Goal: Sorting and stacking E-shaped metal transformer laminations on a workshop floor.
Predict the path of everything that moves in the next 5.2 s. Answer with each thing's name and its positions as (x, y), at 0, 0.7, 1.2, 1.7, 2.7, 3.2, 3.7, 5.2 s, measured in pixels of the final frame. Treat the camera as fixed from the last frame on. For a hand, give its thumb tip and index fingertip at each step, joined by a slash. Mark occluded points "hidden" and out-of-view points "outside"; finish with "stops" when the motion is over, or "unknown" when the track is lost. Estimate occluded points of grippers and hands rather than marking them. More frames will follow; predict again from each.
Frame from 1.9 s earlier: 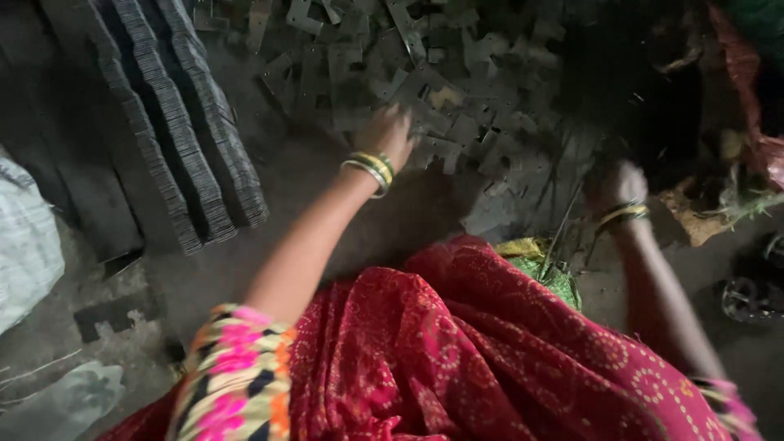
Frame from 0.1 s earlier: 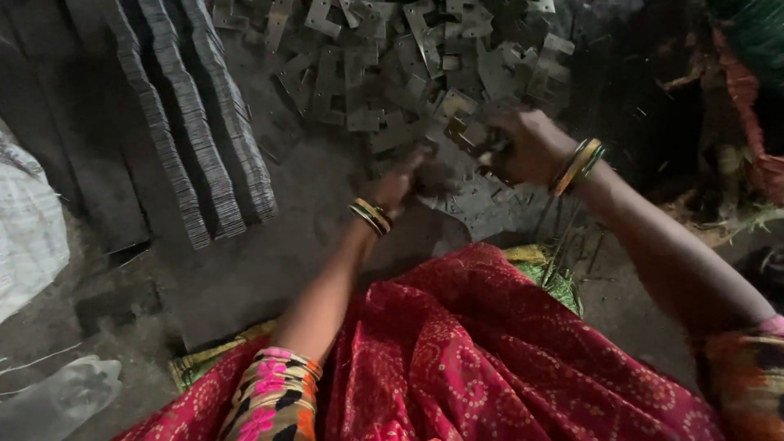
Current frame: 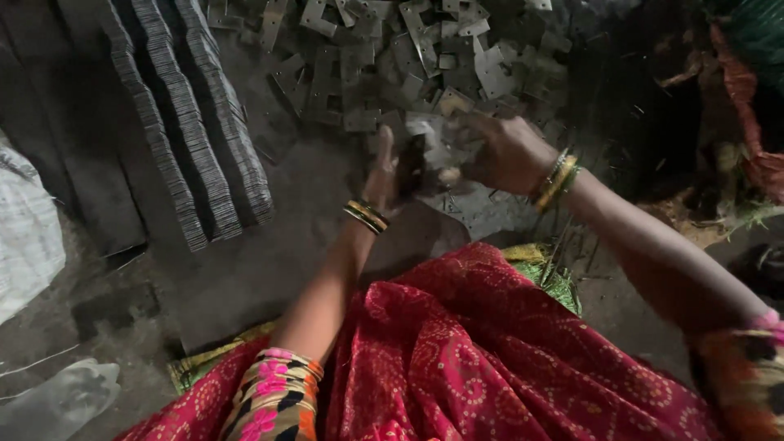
small stack of E-shaped metal laminations: (419, 162) (329, 157) (361, 171) (378, 196) (332, 183) (331, 180) (326, 173) (302, 177)
left hand: (410, 180)/(416, 143) (326, 162)/(323, 141) (319, 149)/(338, 147) (373, 189)/(368, 196) (309, 158)/(307, 171) (308, 158)/(311, 153) (296, 151)/(309, 144) (234, 169)/(286, 145)
right hand: (467, 149)/(465, 135) (406, 128)/(384, 92) (389, 137)/(373, 108) (422, 64)/(433, 30) (367, 101)/(334, 91) (371, 98)/(346, 89) (369, 73)/(336, 62) unknown

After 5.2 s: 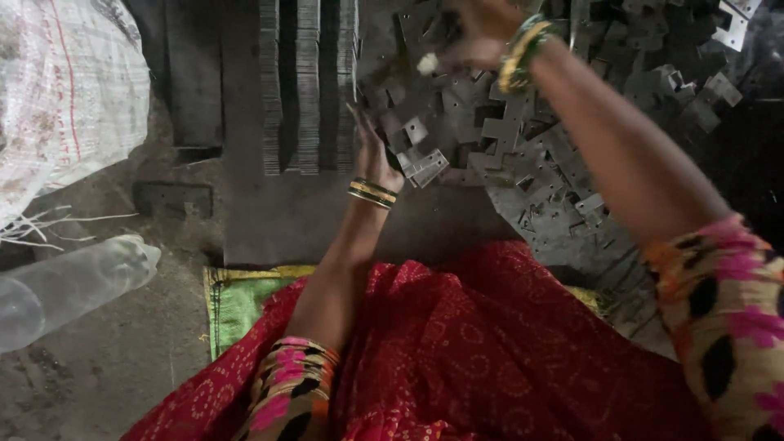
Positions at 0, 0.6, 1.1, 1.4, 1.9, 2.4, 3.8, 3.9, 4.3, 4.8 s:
small stack of E-shaped metal laminations: (407, 141) (405, 150) (419, 141) (419, 136) (418, 143) (426, 153) (442, 153) (446, 150) (451, 150) (461, 148)
left hand: (350, 109)/(402, 102) (363, 118)/(413, 122) (364, 111)/(391, 103) (377, 113)/(383, 112) (375, 116)/(408, 119) (383, 123)/(408, 123) (415, 133)/(412, 114) (422, 126)/(420, 121) (428, 123)/(422, 114) (418, 111)/(457, 118)

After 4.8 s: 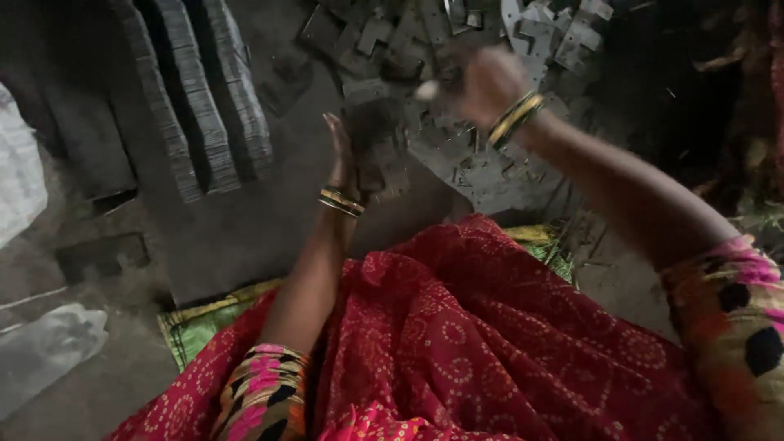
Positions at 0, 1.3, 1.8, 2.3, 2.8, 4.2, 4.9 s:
small stack of E-shaped metal laminations: (379, 141) (411, 149) (409, 146) (406, 149) (406, 145) (409, 142) (399, 149)
left hand: (323, 115)/(367, 113) (365, 114)/(391, 120) (379, 131)/(386, 125) (387, 133)/(394, 133) (379, 123)/(374, 116) (384, 112)/(402, 117) (363, 122)/(392, 116)
right hand: (446, 89)/(466, 45) (495, 59)/(516, 29) (537, 26)/(547, 0) (521, 27)/outside (482, 74)/(516, 28) (481, 107)/(460, 90) (459, 78)/(418, 47)

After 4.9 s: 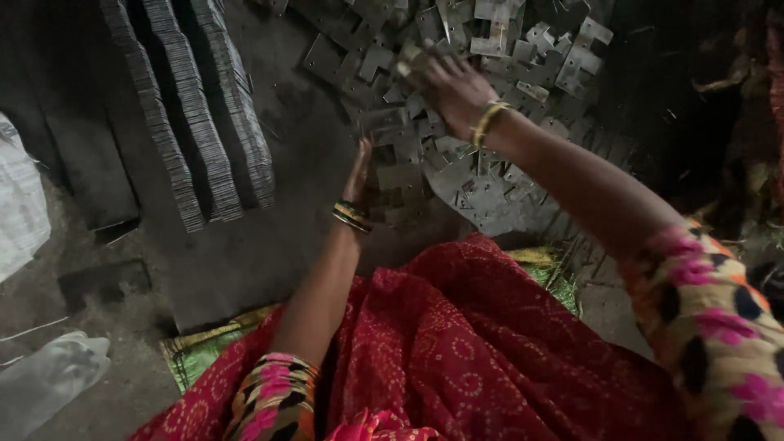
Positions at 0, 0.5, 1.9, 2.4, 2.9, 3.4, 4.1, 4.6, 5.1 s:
small stack of E-shaped metal laminations: (394, 167) (383, 173) (399, 166) (409, 165) (410, 162) (411, 166) (418, 167) (411, 166) (410, 167)
left hand: (358, 142)/(386, 134) (345, 150)/(372, 143) (381, 156)/(403, 151) (385, 158)/(389, 156) (388, 157)/(397, 160) (393, 156)/(405, 161) (400, 156)/(416, 158) (381, 150)/(388, 149) (381, 152)/(407, 161)
right hand: (451, 97)/(410, 68) (446, 124)/(431, 107) (511, 84)/(497, 51) (527, 124)/(526, 95) (556, 89)/(584, 71) (572, 55)/(576, 76) (581, 86)/(589, 83) (558, 87)/(552, 40) (525, 109)/(513, 92)

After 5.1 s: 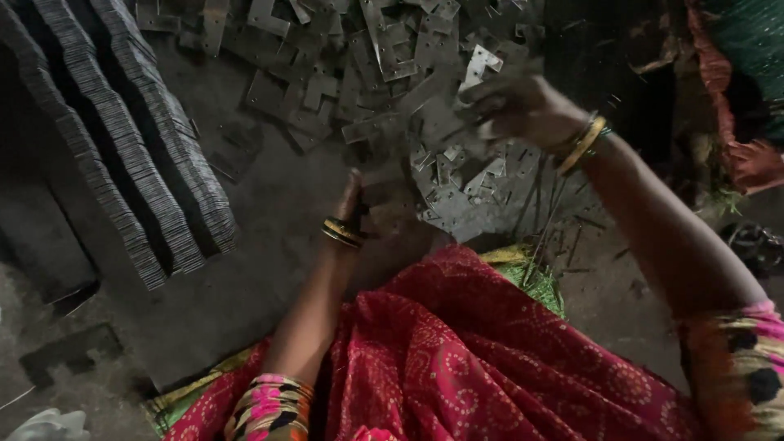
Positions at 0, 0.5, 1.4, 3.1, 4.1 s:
small stack of E-shaped metal laminations: (385, 178) (389, 182) (381, 179) (354, 188) (344, 195)
left hand: (355, 166)/(382, 173) (356, 173)/(384, 176) (358, 170)/(377, 168) (335, 193)/(356, 169) (283, 175)/(301, 157)
right hand: (487, 110)/(473, 96) (497, 107)/(471, 80) (439, 149)/(460, 100) (388, 182)/(394, 102) (367, 225)/(361, 163)

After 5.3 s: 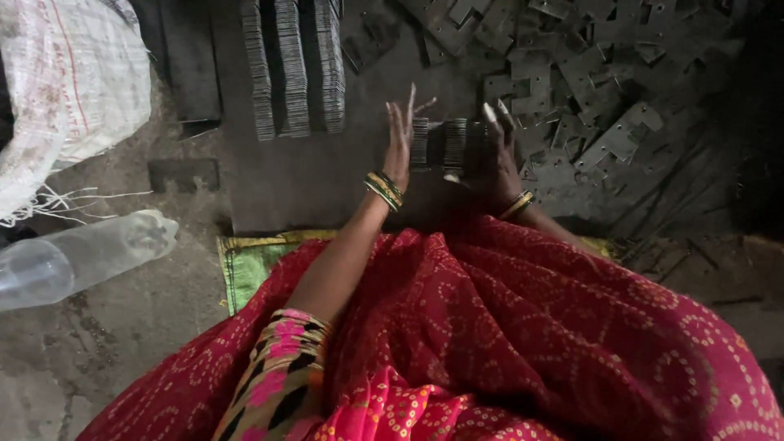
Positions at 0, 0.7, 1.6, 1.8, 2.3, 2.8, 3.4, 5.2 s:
small stack of E-shaped metal laminations: (451, 145) (449, 130) (467, 97) (461, 90) (448, 106) (435, 112) stops
left hand: (405, 148)/(408, 110) (270, 156)/(267, 118) (265, 128)/(269, 103) (262, 121)/(265, 96) (281, 128)/(268, 106) (284, 132)/(275, 116) (306, 130)/(292, 107) (278, 115)/(269, 90)
right hand: (444, 174)/(487, 106) (458, 163)/(474, 109) (465, 166)/(467, 133) (462, 162)/(461, 131) (437, 149)/(439, 133) (322, 141)/(314, 134) (331, 145)/(310, 131) (349, 106)/(368, 61)

